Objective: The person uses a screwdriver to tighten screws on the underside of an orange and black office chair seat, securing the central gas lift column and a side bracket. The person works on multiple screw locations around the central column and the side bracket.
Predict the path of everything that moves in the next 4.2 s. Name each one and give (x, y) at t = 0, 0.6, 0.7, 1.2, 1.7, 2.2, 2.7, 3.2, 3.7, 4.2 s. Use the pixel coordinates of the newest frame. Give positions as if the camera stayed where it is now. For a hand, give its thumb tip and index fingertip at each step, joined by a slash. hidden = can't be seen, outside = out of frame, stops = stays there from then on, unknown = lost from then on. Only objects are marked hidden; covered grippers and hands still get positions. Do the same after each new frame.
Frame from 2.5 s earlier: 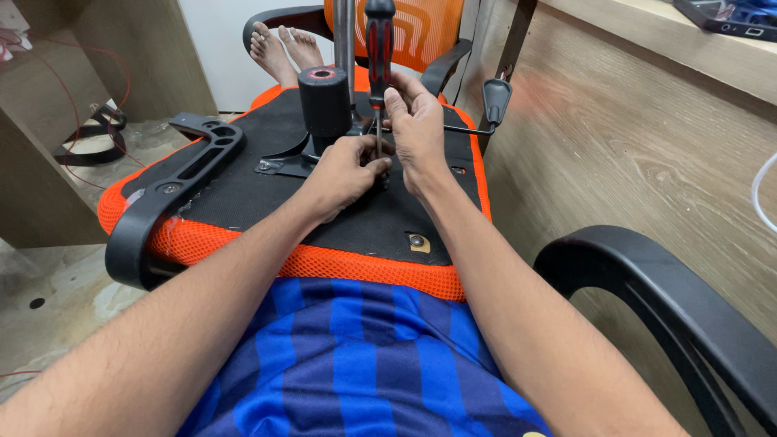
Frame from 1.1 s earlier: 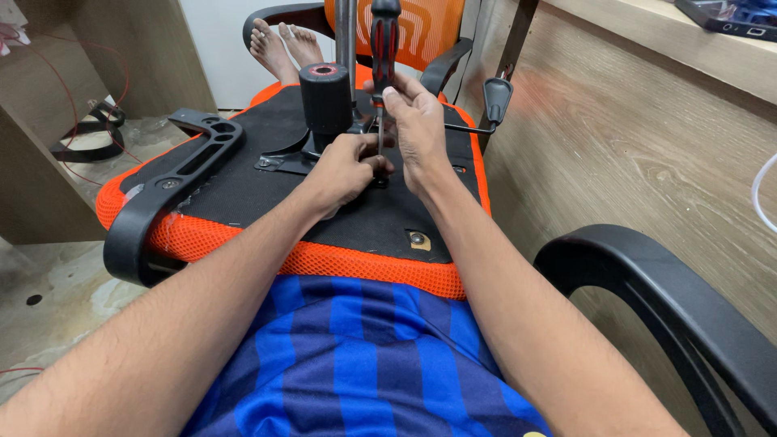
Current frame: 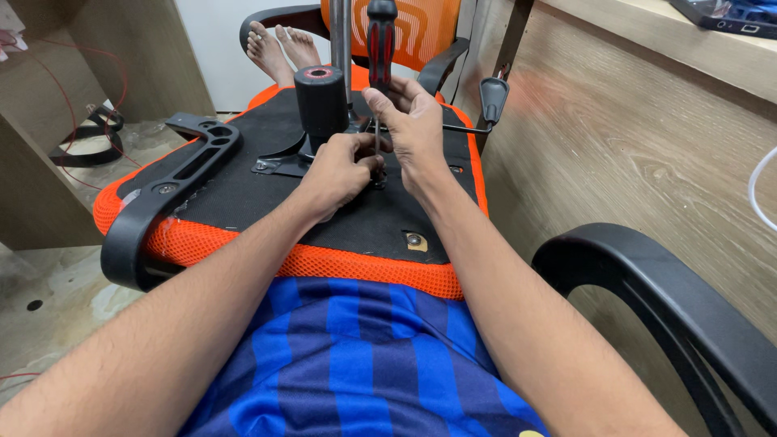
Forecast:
red and black screwdriver: (379, 83) (388, 84) (404, 86) (390, 86) (380, 86) (387, 85) (381, 88) (376, 89) stops
right hand: (371, 93)/(377, 80) (377, 85)/(381, 79) (380, 82)/(396, 77) (390, 72)/(378, 74) (390, 71)/(369, 73) (373, 81)/(390, 75) (385, 74)/(373, 73) (376, 75)/(365, 79) (369, 82)/(376, 73) (381, 75)/(360, 88)

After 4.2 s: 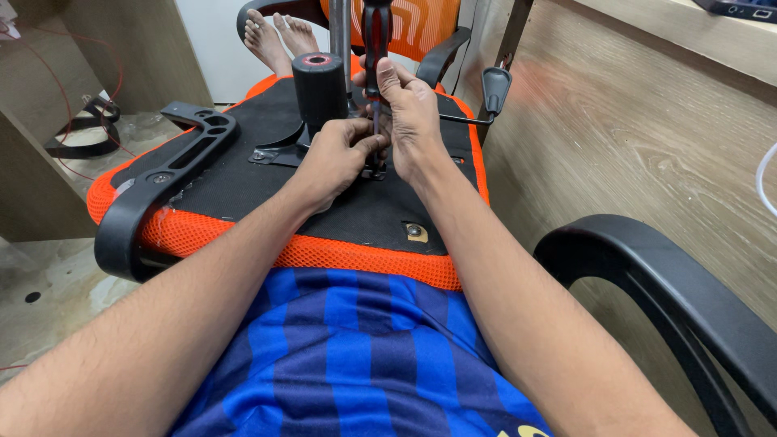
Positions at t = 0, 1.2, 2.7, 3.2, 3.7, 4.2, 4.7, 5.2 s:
red and black screwdriver: (375, 70) (382, 71) (380, 70) (372, 70) (369, 70) (377, 71) (394, 78) (359, 77)
left hand: (383, 139)/(388, 145) (380, 137)/(389, 149) (380, 134)/(390, 147) (378, 132)/(388, 146) (375, 131)/(382, 147) (379, 134)/(385, 151) (382, 142)/(391, 146) (344, 142)/(352, 136)
right hand: (383, 58)/(362, 72) (371, 57)/(370, 50) (375, 52)/(367, 53) (363, 45)/(351, 47) (360, 52)/(350, 54) (369, 51)/(376, 44) (394, 54)/(383, 63) (351, 51)/(344, 53)

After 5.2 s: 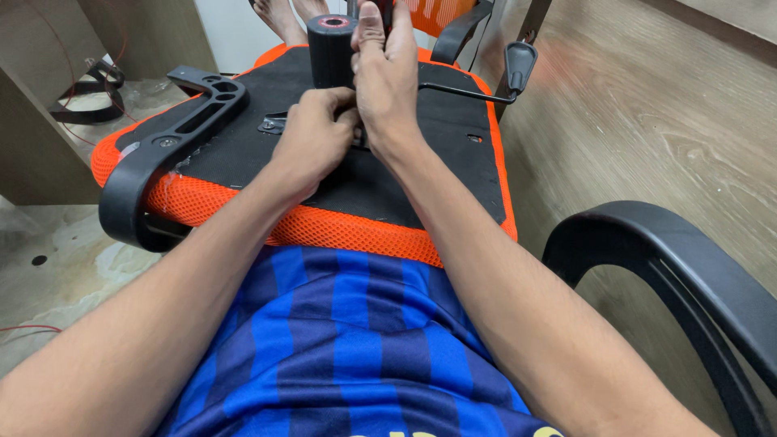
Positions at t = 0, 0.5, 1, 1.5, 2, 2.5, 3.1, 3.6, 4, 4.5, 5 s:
red and black screwdriver: (374, 39) (208, 42) (133, 27) (103, 25) (60, 22) (78, 22) (72, 25) (98, 29) (90, 38) (118, 43) (121, 38)
orange and black chair seat: (316, 137) (327, 143) (315, 139) (313, 136) (298, 137) (301, 141) (302, 144) (304, 145) (302, 141) (304, 144) (296, 140)
left hand: (355, 112)/(364, 106) (139, 122)/(146, 113) (125, 133)/(137, 123) (119, 131)/(135, 126) (111, 134)/(126, 125) (93, 141)/(121, 127) (117, 125)/(138, 119) (130, 136)/(147, 135) (125, 140)/(143, 137) (127, 133)/(145, 135) (146, 163)/(145, 136)
right hand: (366, 8)/(358, 11) (194, 1)/(191, 2) outside outside outside outside outside/(48, 8) outside outside outside outside

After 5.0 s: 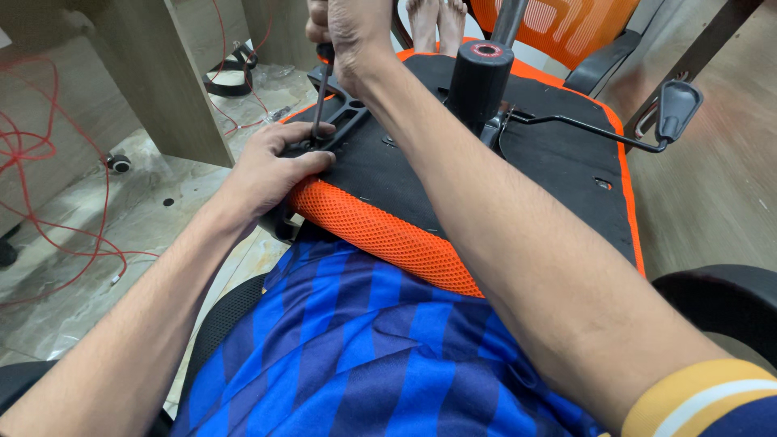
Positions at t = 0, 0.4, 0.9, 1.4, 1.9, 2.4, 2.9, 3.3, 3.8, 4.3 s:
red and black screwdriver: (327, 46) (307, 52) (291, 41) (316, 44) (318, 53) (439, 52) (538, 99) (568, 113) (570, 115) (549, 122)
orange and black chair seat: (459, 163) (472, 162) (464, 160) (468, 161) (465, 161) (454, 176) (515, 191) (474, 188) stops
left hand: (326, 160)/(326, 134) (322, 129)/(331, 151) (315, 128)/(332, 138) (314, 127)/(329, 142) (308, 132)/(325, 139) (334, 145)/(353, 119) (448, 164)/(451, 157) (515, 176)/(512, 169) (521, 176)/(533, 174) (536, 174)/(540, 166)
right hand: outside/(343, 3) outside/(275, 21) outside/(262, 2) outside/(305, 18) outside/(313, 21) (442, 11)/(447, 37) (559, 40)/(544, 72) (588, 52)/(581, 73) (589, 63)/(582, 87) (562, 75)/(556, 102)

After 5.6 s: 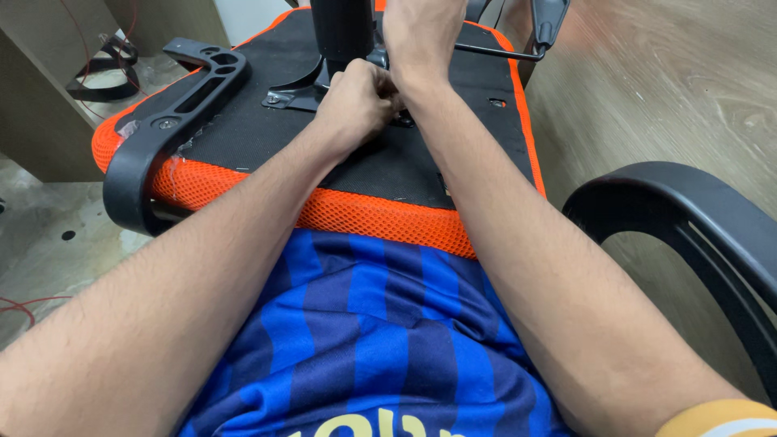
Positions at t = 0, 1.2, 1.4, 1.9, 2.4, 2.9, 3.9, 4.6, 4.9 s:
red and black screwdriver: hidden (405, 23) (399, 18) (405, 25) (409, 24) (384, 0) (413, 11) stops
left hand: (396, 101)/(398, 102) (403, 100)/(408, 92) (395, 102)/(399, 93) (407, 103)/(407, 91) (405, 95)/(412, 89) (401, 93)/(408, 88) stops
right hand: outside/(410, 2) outside outside outside/(404, 10) outside/(413, 6) outside outside outside outside

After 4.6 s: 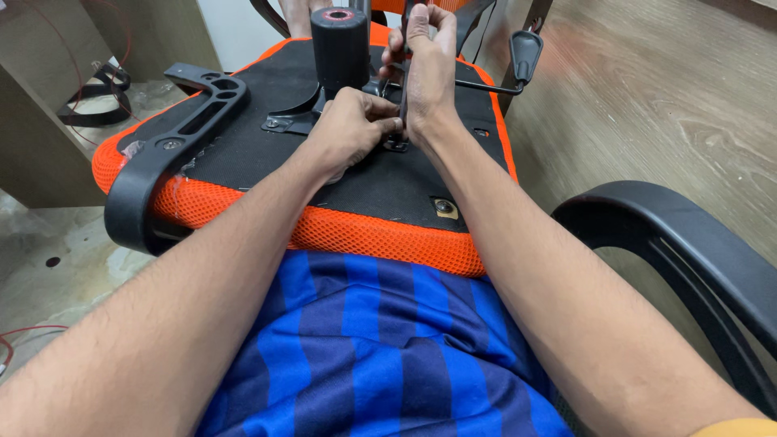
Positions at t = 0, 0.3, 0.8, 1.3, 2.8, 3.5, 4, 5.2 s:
red and black screwdriver: (408, 49) (402, 47) (401, 49) (399, 51) (403, 51) (404, 56) (402, 56) (400, 64)
right hand: (419, 12)/(410, 16) (412, 14)/(404, 13) (404, 20)/(398, 15) (406, 24)/(395, 16) (400, 31)/(397, 19) (415, 34)/(406, 41) (414, 34)/(403, 41) (404, 34)/(399, 54)

